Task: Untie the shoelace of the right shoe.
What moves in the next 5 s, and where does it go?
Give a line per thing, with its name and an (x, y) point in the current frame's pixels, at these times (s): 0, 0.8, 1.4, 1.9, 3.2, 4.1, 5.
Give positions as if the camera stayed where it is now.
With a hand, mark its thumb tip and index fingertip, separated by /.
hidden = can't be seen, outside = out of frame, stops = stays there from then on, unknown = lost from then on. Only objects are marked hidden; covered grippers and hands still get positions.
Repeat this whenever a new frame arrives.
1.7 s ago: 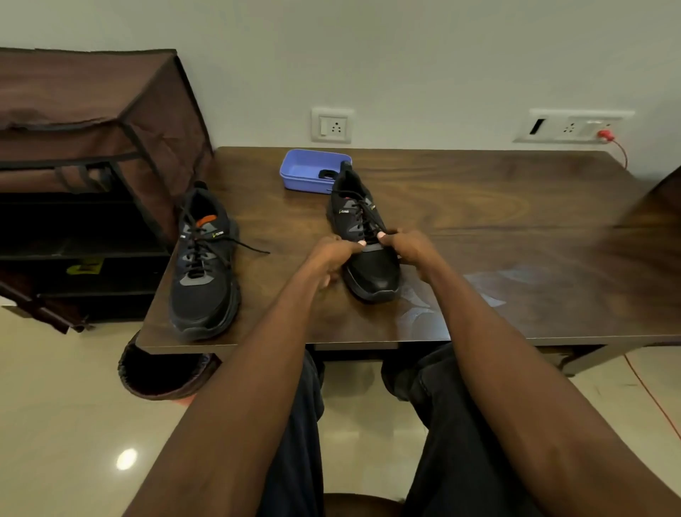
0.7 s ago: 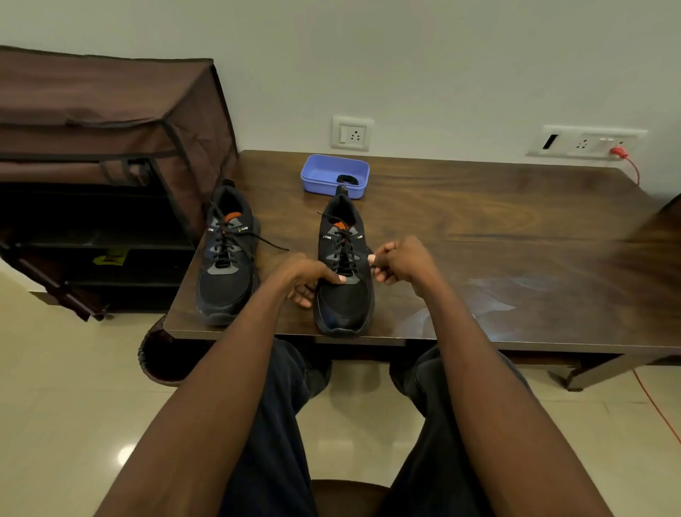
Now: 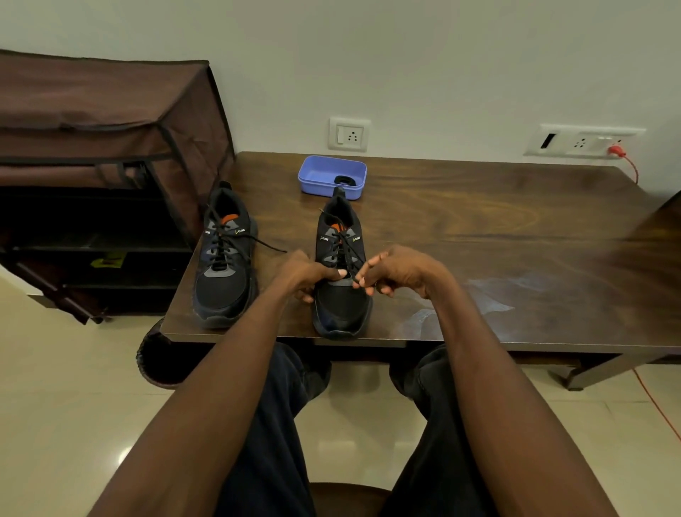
black shoelace: (346, 256) (343, 254) (336, 247) (336, 237) (335, 243) (333, 235) (335, 252)
left hand: (346, 273)/(322, 275) (341, 252)/(336, 255) (299, 232)/(305, 229) (272, 228)/(275, 221) (330, 231)/(334, 229) (287, 211)/(285, 202) (323, 222)/(322, 231)
right hand: (367, 284)/(360, 287) (350, 300)/(342, 302) (361, 213)/(356, 213) (458, 227)/(464, 224) (348, 230)/(342, 232) (372, 200)/(379, 200) (343, 225)/(354, 240)

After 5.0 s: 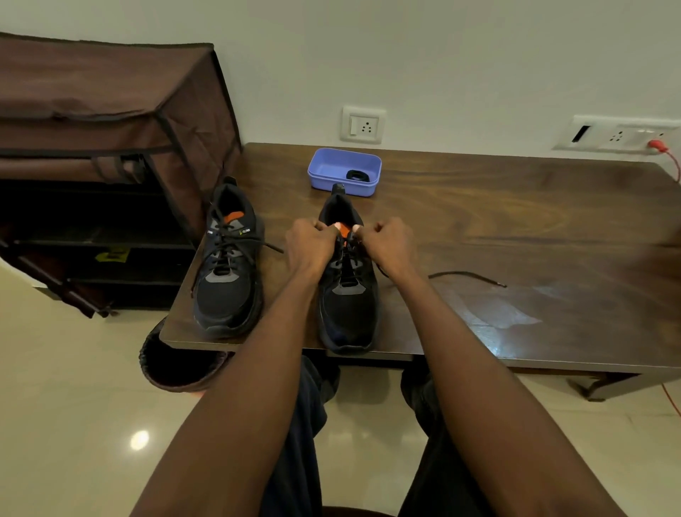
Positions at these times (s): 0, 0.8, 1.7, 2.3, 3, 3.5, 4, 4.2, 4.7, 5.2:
black sneaker with orange tongue: (347, 277) (351, 285) (352, 285) (353, 285) (353, 285) (353, 285) (357, 289) (357, 289) (347, 285) (347, 286)
black shoelace: (347, 256) (347, 259) (347, 259) (351, 256) (375, 269) (359, 271) (361, 265) (361, 265) (349, 262) (347, 253)
left hand: (335, 223)/(333, 234) (328, 241)/(326, 245) (331, 236)/(328, 247) (330, 236)/(328, 246) (331, 235)/(328, 246) (336, 237)/(330, 239) (365, 240)/(366, 251) (356, 247)/(350, 253) (320, 237)/(318, 231) (313, 217)/(317, 218)
right hand: (357, 227)/(368, 244) (357, 236)/(353, 235) (349, 244)/(346, 241) (361, 234)/(357, 218) (431, 242)/(446, 240) (360, 235)/(368, 233) (369, 241)/(373, 235) (365, 239)/(367, 238) (365, 234)/(360, 242) (367, 234)/(358, 244)

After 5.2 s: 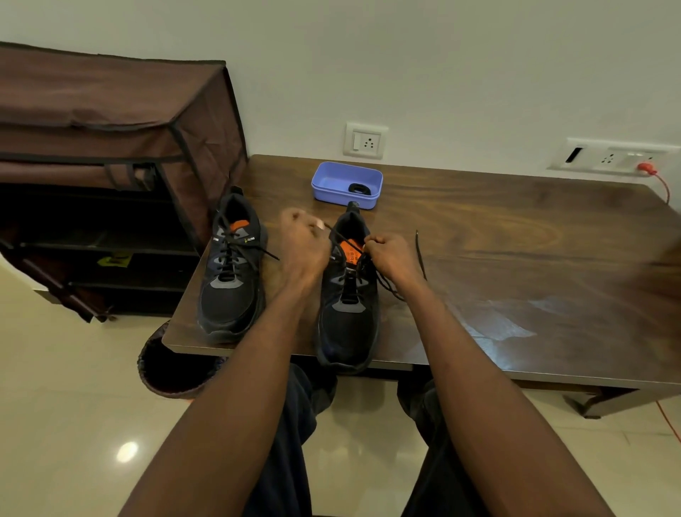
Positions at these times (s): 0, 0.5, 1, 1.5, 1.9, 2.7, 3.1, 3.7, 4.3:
black shoelace: (349, 262) (351, 265) (346, 267) (350, 279) (350, 279) (340, 270) (351, 272) (346, 268) (334, 262)
left hand: (317, 227)/(321, 228) (336, 240)/(337, 223) (291, 210)/(293, 207) (350, 243)/(333, 259) (327, 250)/(326, 255) (309, 242)/(302, 246) (354, 260)/(353, 249) (313, 235)/(309, 212) (271, 219)/(282, 224)
right hand: (368, 244)/(359, 254) (369, 242)/(357, 252) (366, 241)/(355, 251) (355, 249)/(355, 241) (375, 254)/(364, 248) (364, 254)/(357, 255) (361, 247)/(355, 253) (365, 248)/(355, 247) (367, 246)/(356, 248)

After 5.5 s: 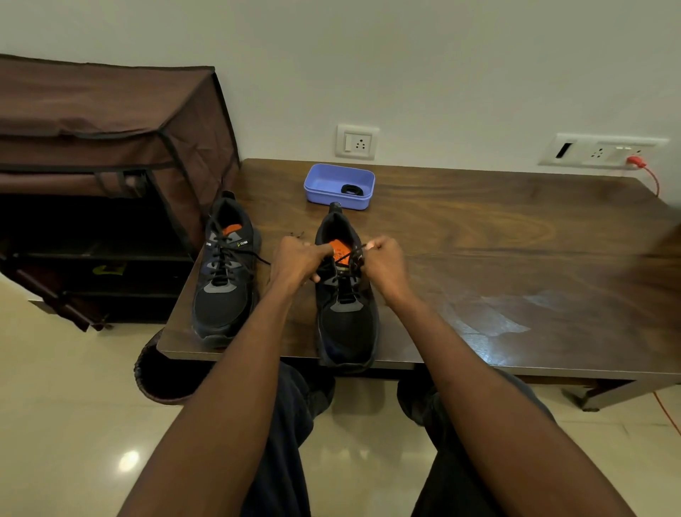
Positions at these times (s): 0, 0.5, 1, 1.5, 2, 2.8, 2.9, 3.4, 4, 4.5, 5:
black shoelace: (347, 275) (343, 277) (361, 268) (347, 275) (363, 269) (349, 275) (350, 274) (344, 278) (351, 275) (343, 277) (365, 279)
right hand: (371, 254)/(360, 255) (343, 263)/(339, 257) (418, 252)/(432, 247) (364, 251)/(356, 254) (427, 255)/(428, 254) (357, 257)/(353, 262) (368, 251)/(360, 253) (343, 272)/(339, 267) (375, 270)/(367, 271) (348, 268)/(344, 269) (364, 251)/(361, 239)

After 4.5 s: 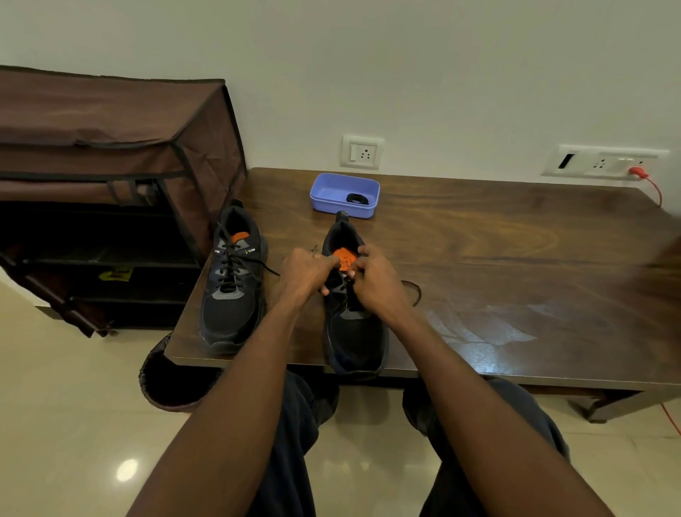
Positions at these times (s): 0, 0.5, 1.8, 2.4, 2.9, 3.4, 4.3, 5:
black shoelace: (349, 285) (372, 287) (356, 284) (390, 298) (389, 303) (379, 294) (372, 286) (355, 286)
left hand: (337, 260)/(331, 272) (338, 263)/(331, 273) (339, 261)/(333, 269) (335, 260)/(330, 270) (349, 266)/(335, 261) (337, 263)/(347, 255) (359, 277)/(362, 269) (343, 265)/(346, 247)
right hand: (355, 275)/(350, 276) (371, 259)/(368, 247) (362, 270)/(354, 267) (417, 264)/(408, 265) (372, 258)/(380, 271) (374, 261)/(365, 255) (364, 263)/(359, 259) (366, 262)/(367, 242)

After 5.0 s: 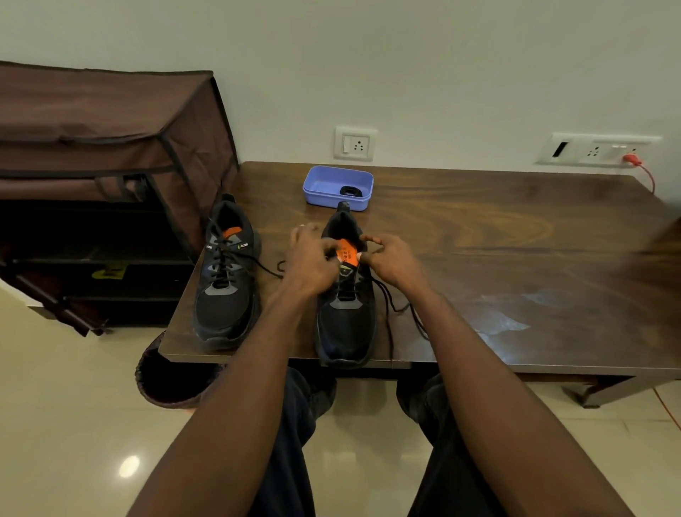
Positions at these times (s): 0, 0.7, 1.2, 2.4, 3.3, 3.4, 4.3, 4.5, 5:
black shoelace: (349, 279) (342, 276) (344, 274) (344, 279) (345, 280) (348, 281) (346, 281) (325, 265) (344, 279)
left hand: (337, 258)/(339, 240) (295, 244)/(285, 219) (322, 250)/(328, 249) (331, 255)/(339, 254) (339, 262)/(343, 250) (349, 277)/(354, 272) (343, 260)/(347, 259) (257, 225)/(261, 218) (350, 268)/(349, 273)
right hand: (360, 254)/(361, 235) (364, 254)/(353, 247) (361, 252)/(352, 245) (367, 259)/(356, 256) (359, 258)/(356, 241) (359, 259)/(358, 237) (361, 257)/(353, 244) stops

